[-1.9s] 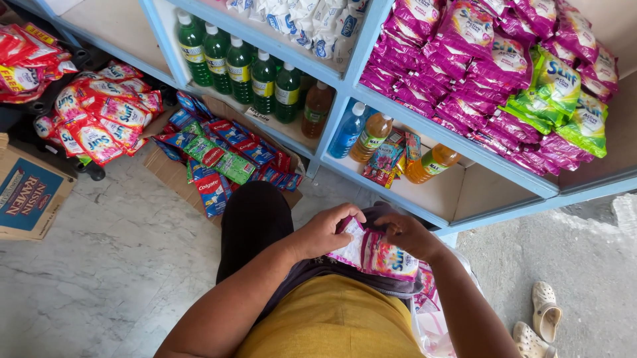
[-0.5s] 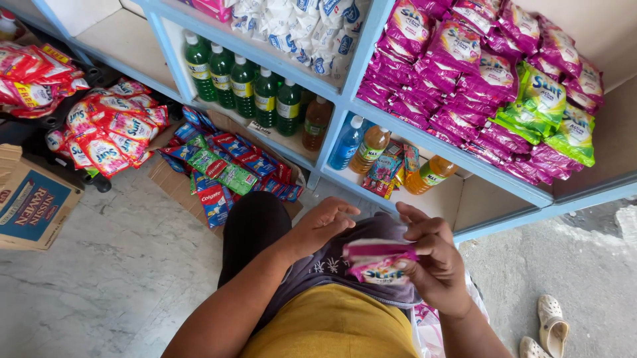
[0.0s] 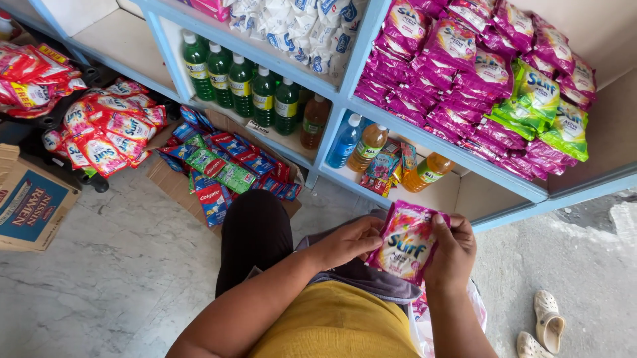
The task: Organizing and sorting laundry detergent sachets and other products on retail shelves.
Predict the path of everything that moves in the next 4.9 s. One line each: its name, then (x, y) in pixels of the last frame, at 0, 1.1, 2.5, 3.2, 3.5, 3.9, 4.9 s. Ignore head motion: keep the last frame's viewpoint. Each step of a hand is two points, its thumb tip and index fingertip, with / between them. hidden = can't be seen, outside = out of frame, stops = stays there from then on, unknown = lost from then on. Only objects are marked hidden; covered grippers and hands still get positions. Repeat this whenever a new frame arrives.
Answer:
magenta Surf sachet strip: (406, 243) (403, 243) (397, 239) (395, 244) (392, 242) (400, 240) (407, 194)
left hand: (378, 242)/(389, 231) (381, 251)/(391, 244) (370, 261)/(385, 241) (368, 256)/(379, 244) (369, 258)/(378, 243) (375, 261)/(387, 244) (382, 205)/(392, 195)
right hand: (437, 218)/(439, 225) (415, 261)/(412, 261) (421, 252)/(414, 252) (399, 265)/(412, 248) (398, 264)/(409, 245) (397, 267)/(400, 249) (411, 205)/(407, 195)

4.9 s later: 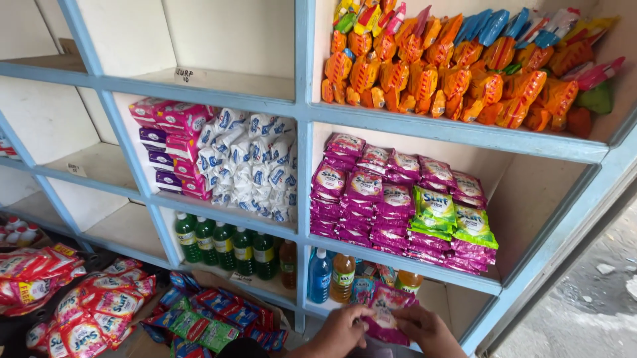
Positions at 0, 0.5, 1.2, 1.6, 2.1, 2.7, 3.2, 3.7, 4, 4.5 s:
magenta Surf sachet strip: (389, 313) (359, 216) (340, 154) (340, 154) (350, 171) stops
left hand: (366, 329)/(374, 316) (337, 234)/(344, 222) (325, 170)/(332, 159) (324, 170)/(331, 159) (320, 195)/(333, 176) (363, 319)/(374, 313) (342, 350)/(351, 345) (345, 356)/(355, 351) outside outside
right hand: (400, 325)/(394, 316) (369, 242)/(359, 223) (350, 177)/(345, 163) (350, 174)/(346, 162) (402, 268)/(400, 252) outside outside outside outside outside

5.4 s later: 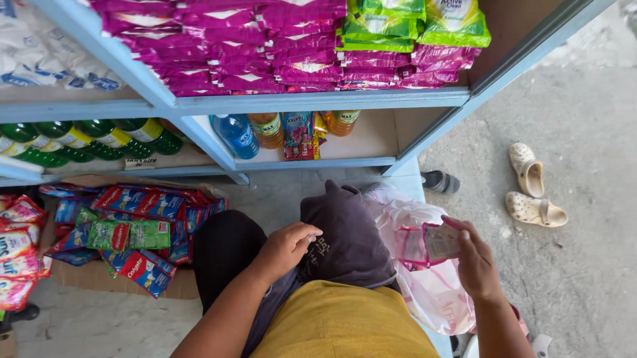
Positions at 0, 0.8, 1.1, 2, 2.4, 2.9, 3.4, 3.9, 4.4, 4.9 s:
magenta Surf sachet strip: (428, 244) (401, 202) (393, 214) (365, 209) (358, 215) (317, 223) (323, 221) (323, 225) (301, 256) (310, 276)
left hand: (309, 240)/(319, 233) (302, 239)/(303, 215) (308, 237)/(314, 230) (273, 228)/(281, 222) (279, 223)/(287, 219) (276, 225)/(283, 221) (276, 226)/(284, 222) (277, 235)/(283, 230) (262, 254)/(273, 243) (278, 241)/(289, 219)

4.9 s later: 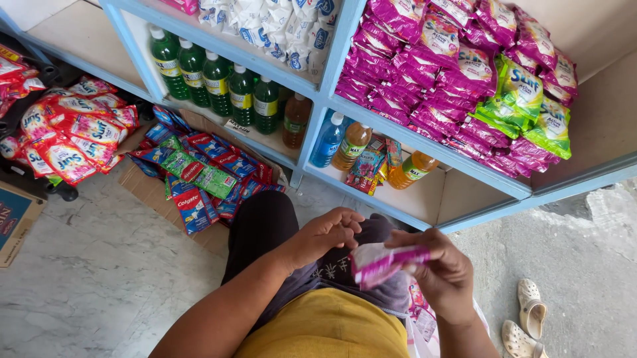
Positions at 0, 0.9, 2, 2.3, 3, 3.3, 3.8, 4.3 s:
magenta Surf sachet strip: (386, 264) (404, 252) (400, 249) (398, 249) (391, 249) (381, 248) (393, 251) (390, 248)
left hand: (350, 233)/(361, 222) (383, 260)/(388, 233) (381, 259)/(387, 251) (376, 269)/(384, 258) (376, 277)/(378, 270) (375, 275)/(377, 273) (372, 282)/(383, 258) (371, 275)/(382, 257)
right hand: (404, 266)/(408, 265) (405, 270)/(409, 254) (409, 265)/(411, 255) (405, 265)/(410, 245) (397, 238)/(396, 227) (382, 235)/(379, 223) (405, 275)/(403, 252) (395, 279)/(389, 258)

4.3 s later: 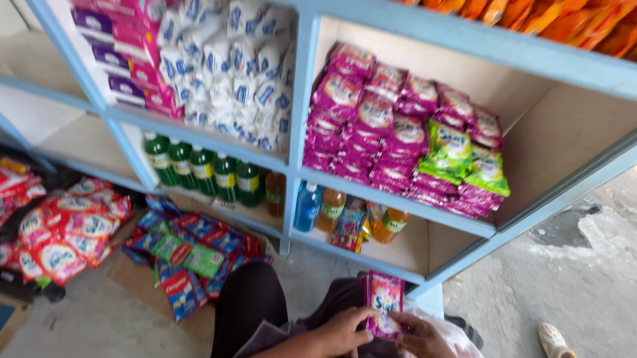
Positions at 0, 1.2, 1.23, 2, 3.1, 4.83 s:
magenta Surf sachet strip: (384, 305) (424, 169) (426, 161) (412, 111) (412, 112) hidden
left hand: (370, 338)/(379, 316) (392, 187)/(408, 168) (393, 179)/(409, 160) (390, 124)/(402, 109) (340, 192)/(345, 180) (335, 299)/(341, 294)
right hand: (400, 339)/(390, 316) (424, 200)/(416, 181) (425, 193)/(417, 173) (418, 140)/(415, 119) (401, 180)/(405, 164) (505, 322)/(508, 327)

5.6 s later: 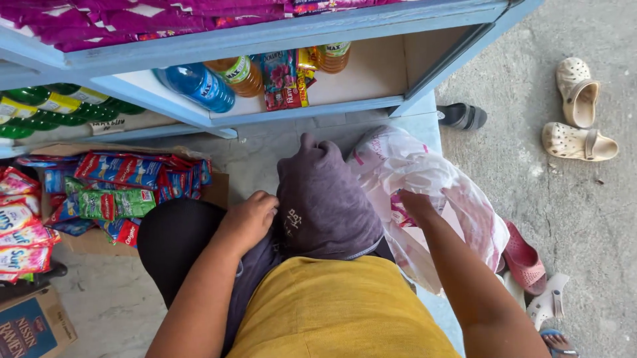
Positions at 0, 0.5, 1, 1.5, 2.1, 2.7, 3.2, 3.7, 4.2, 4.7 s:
magenta Surf sachet strip: (400, 208) (416, 204) (385, 277) (212, 332) (198, 320) (323, 238) (327, 242) (315, 227) (282, 256) (169, 320)
left hand: (273, 212)/(275, 206) (277, 211)/(280, 202) (285, 206)/(290, 195) (261, 198)/(274, 180) (298, 199)/(300, 183) (304, 203)/(299, 178) (307, 197)/(304, 183) (286, 192)/(287, 178) (288, 188)/(287, 175) (277, 188)/(276, 175)
right hand: (402, 202)/(397, 199) (395, 214)/(399, 210) (447, 206)/(445, 197) (429, 188)/(409, 163) (349, 206)/(363, 164) (514, 134)/(493, 118) (524, 135)/(497, 119) (494, 126)/(478, 114) (470, 134)/(456, 113) (341, 200)/(345, 164)

